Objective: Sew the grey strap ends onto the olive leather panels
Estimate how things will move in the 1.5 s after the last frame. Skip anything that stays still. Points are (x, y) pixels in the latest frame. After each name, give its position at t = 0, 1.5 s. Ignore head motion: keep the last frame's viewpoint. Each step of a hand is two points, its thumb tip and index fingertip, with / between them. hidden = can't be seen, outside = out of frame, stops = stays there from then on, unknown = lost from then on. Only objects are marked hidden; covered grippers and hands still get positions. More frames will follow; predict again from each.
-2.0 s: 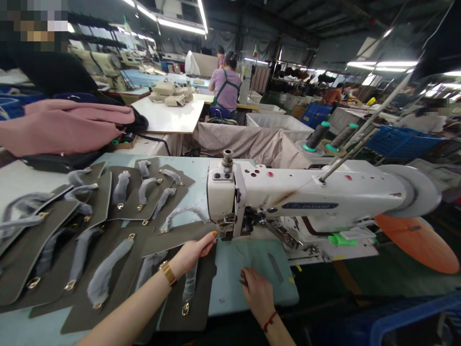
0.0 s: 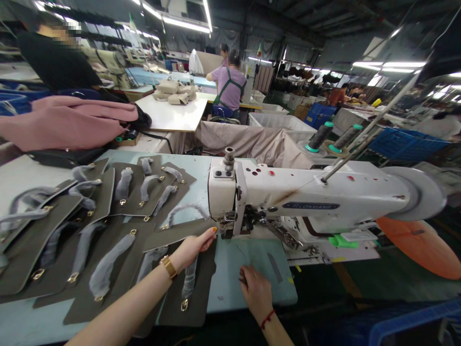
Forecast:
olive leather panel with grey strap: (181, 229) (181, 266)
left hand: (214, 228)/(212, 245) (216, 231)/(224, 238)

